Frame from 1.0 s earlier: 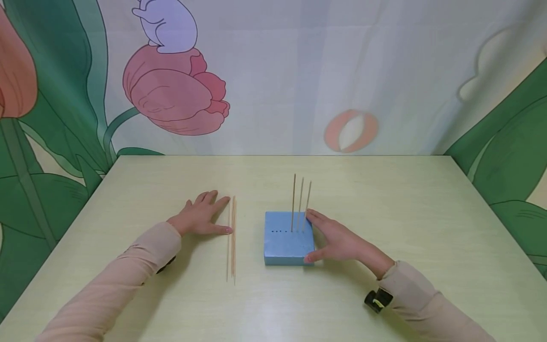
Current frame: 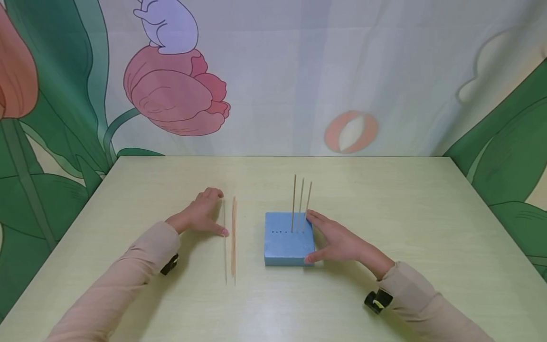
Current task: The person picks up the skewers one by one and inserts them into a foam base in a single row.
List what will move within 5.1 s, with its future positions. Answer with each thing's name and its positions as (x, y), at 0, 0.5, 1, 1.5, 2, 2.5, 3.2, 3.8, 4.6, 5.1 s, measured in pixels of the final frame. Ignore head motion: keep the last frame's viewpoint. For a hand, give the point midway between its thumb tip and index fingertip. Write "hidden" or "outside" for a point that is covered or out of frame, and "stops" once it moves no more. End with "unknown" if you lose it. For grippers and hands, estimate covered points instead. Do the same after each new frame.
wooden skewer: (225, 239) (224, 238) (223, 235) (224, 210) (238, 196) (254, 194) (272, 192) (284, 199) stops
left hand: (231, 210) (228, 201) (226, 192) (233, 195) (247, 196) (262, 193) (278, 194) (289, 197) stops

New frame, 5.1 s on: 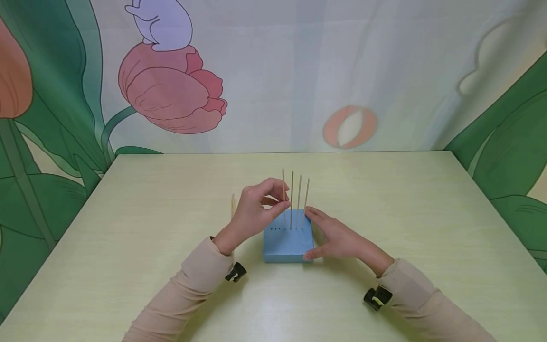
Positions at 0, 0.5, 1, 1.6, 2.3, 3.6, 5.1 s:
left hand: (288, 196) (289, 205) (289, 207) (268, 204) (238, 198) (238, 203) (228, 187)

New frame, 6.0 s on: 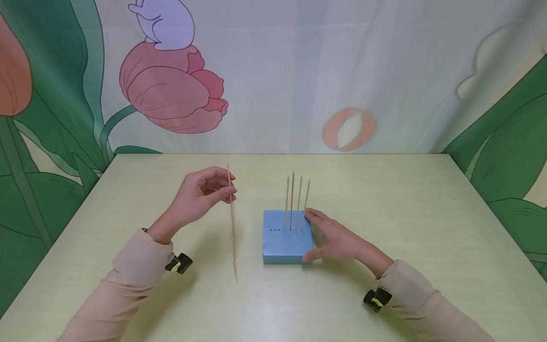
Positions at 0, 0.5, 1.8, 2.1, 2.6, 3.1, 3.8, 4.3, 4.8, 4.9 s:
wooden skewer: (231, 202) (239, 199) (273, 196) (276, 197) (281, 202) stops
left hand: (237, 187) (242, 183) (275, 181) (278, 183) (283, 191) (281, 189) (248, 187) (236, 192) (235, 201) (236, 202)

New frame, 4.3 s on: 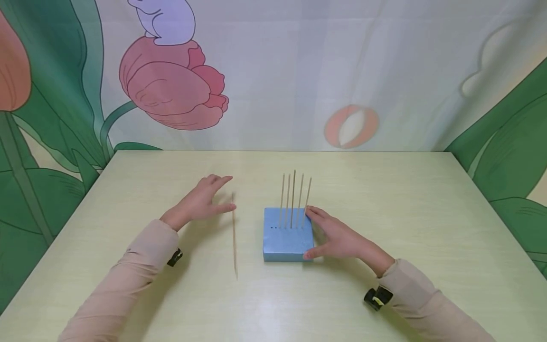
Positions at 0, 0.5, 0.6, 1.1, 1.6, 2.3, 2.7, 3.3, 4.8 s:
wooden skewer: hidden (234, 230) (234, 230) (234, 231) (233, 230) (231, 230) (230, 225) (231, 206) (269, 189)
left hand: (237, 190) (236, 198) (237, 199) (238, 202) (236, 203) (234, 200) (233, 194) (236, 180) (273, 184)

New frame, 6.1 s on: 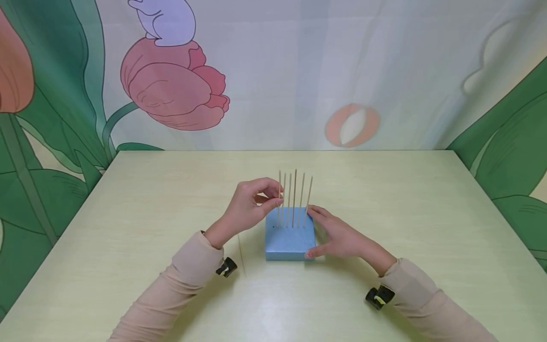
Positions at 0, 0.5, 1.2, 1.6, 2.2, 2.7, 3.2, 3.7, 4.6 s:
left hand: (282, 196) (274, 195) (241, 189) (237, 195) (240, 207) (241, 208) (243, 207) stops

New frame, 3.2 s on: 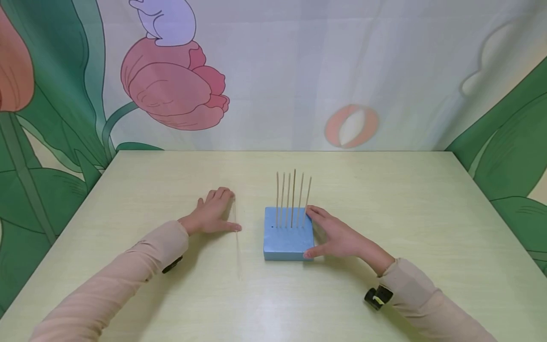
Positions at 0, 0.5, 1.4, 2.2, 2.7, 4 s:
wooden skewer: (237, 237) (238, 237) (237, 237) (235, 212) (240, 193) (270, 196)
left hand: (242, 207) (244, 207) (243, 204) (240, 183) (252, 186) (277, 189)

